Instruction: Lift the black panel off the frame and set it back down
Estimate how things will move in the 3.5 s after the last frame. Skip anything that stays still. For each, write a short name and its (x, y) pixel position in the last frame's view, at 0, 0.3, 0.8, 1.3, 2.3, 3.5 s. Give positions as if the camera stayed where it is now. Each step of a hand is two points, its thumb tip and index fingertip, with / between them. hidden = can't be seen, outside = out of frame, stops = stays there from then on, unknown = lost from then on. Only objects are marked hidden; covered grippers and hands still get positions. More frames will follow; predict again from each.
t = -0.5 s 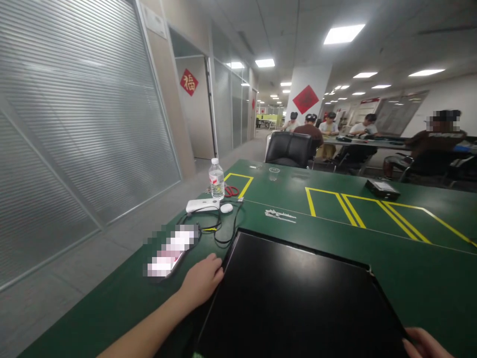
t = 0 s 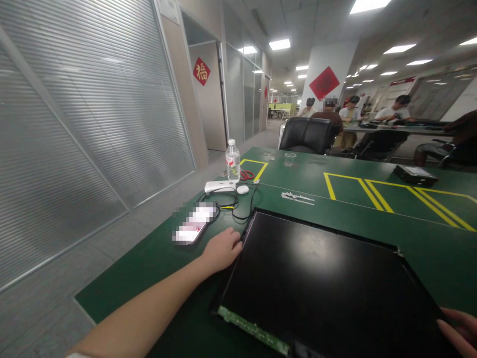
black panel: (317, 281) (317, 281) (317, 281) (317, 281) (317, 281) (308, 278)

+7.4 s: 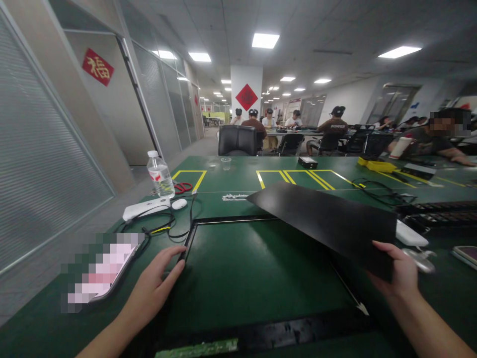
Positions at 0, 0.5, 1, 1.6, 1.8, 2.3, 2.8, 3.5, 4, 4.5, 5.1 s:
black panel: hidden (266, 256) (238, 259) (237, 257) (233, 257) (243, 258) (248, 259) (250, 261) stops
left hand: (185, 262)/(187, 251) (172, 261)/(185, 243) (162, 257)/(169, 242) (163, 261)/(165, 243) (157, 259)/(158, 243) (172, 265)/(172, 249) (187, 271)/(185, 253) (192, 273)/(186, 256) (193, 273)/(189, 254) (192, 273)/(191, 255) (189, 267)/(190, 246)

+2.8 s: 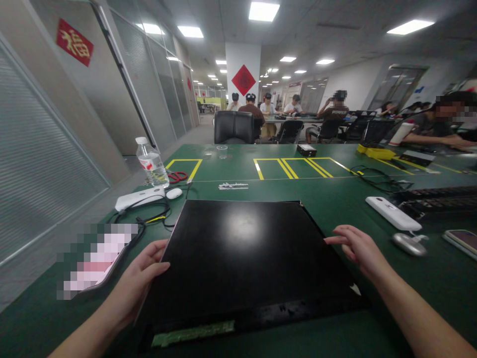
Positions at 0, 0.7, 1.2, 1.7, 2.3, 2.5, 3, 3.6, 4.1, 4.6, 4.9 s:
black panel: (242, 248) (245, 249) (246, 250) (247, 250) (246, 251) (247, 252) (247, 255) stops
left hand: (177, 261)/(175, 243) (183, 263)/(178, 245) (184, 263)/(180, 244) (183, 263)/(183, 245) (180, 257)/(182, 235) (180, 258)/(182, 239) (181, 266)/(183, 249) (184, 268)/(185, 251) (164, 324)/(191, 291) (161, 325)/(193, 301) (161, 323)/(195, 301)
right hand: (334, 228)/(335, 231) (330, 232)/(332, 235) (327, 236)/(327, 239) (323, 240)/(323, 242) stops

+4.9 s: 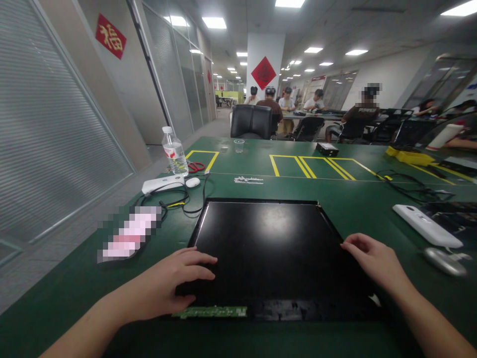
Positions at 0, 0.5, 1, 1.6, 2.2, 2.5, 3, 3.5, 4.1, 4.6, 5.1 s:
left hand: (185, 297)/(216, 282) (184, 298)/(215, 282) (196, 253)/(198, 237) (190, 254)/(199, 241) (193, 254)/(200, 243) (194, 251)/(196, 230) (192, 248)/(188, 253) (191, 244)/(179, 250) (191, 248)/(179, 245) (193, 245)/(177, 242) (198, 240)/(187, 231)
right hand: (343, 243)/(345, 247) (342, 242)/(345, 247) (342, 242)/(345, 247) (346, 240)/(344, 240) (346, 241)/(344, 240) (349, 241)/(346, 239) (344, 245)/(341, 238) stops

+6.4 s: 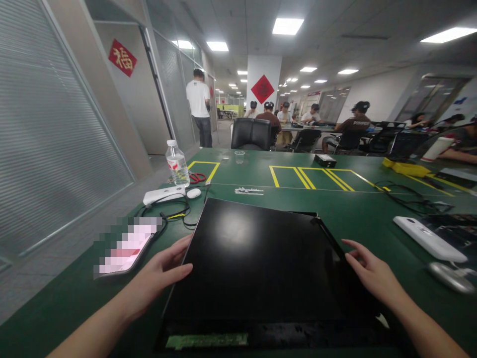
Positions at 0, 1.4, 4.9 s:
black panel: (261, 259) (269, 249) (388, 232)
left hand: (194, 262)/(202, 236) (192, 256)/(196, 231) (196, 259)/(187, 277)
right hand: (345, 254)/(341, 242) (348, 250)/(343, 245) (409, 248)/(426, 255)

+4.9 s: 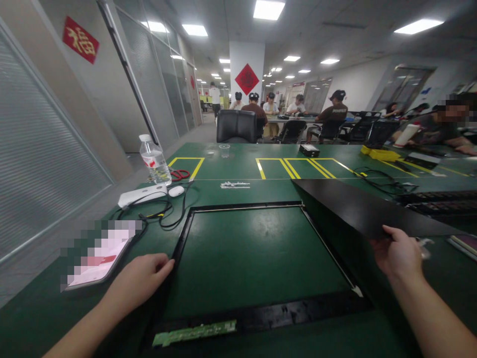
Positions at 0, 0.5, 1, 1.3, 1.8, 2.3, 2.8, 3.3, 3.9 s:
black panel: (361, 214) (343, 215) (324, 216) (284, 237) (263, 240) (229, 245) (220, 248) (229, 247) (233, 248)
left hand: (175, 260)/(166, 280) (177, 258)/(165, 279) (175, 245)/(177, 242) (171, 242)/(186, 238) (169, 245)/(179, 232) (145, 242)/(154, 225) (148, 247)/(152, 231) (159, 253)/(158, 235) (166, 255)/(164, 232)

